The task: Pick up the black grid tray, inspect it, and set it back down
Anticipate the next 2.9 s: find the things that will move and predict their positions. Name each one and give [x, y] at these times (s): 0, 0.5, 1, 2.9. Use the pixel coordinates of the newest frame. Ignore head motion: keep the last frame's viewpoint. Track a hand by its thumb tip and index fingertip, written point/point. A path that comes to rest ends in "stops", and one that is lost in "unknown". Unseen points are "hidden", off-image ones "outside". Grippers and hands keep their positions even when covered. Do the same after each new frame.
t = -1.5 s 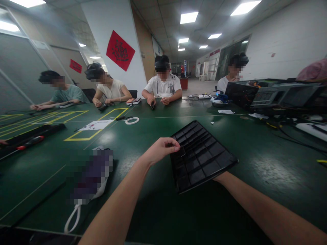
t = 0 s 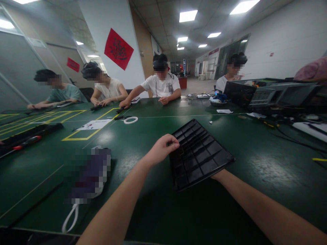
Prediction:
black grid tray: [198, 154] [197, 153] [192, 149] [159, 127]
left hand: [180, 144]/[178, 146] [184, 150]/[179, 146] [180, 150]/[175, 146] [154, 130]/[149, 134]

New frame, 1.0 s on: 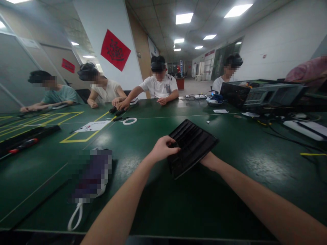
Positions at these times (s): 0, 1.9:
black grid tray: [190, 147] [158, 127]
left hand: [179, 148]/[175, 145] [154, 130]/[149, 134]
right hand: [187, 154]/[184, 146] [230, 134]/[231, 131]

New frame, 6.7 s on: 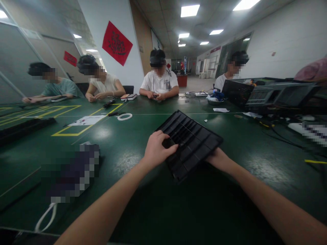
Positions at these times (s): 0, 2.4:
left hand: [177, 145]/[171, 141] [185, 148]/[181, 149]
right hand: [196, 150]/[195, 142] [196, 154]/[189, 150]

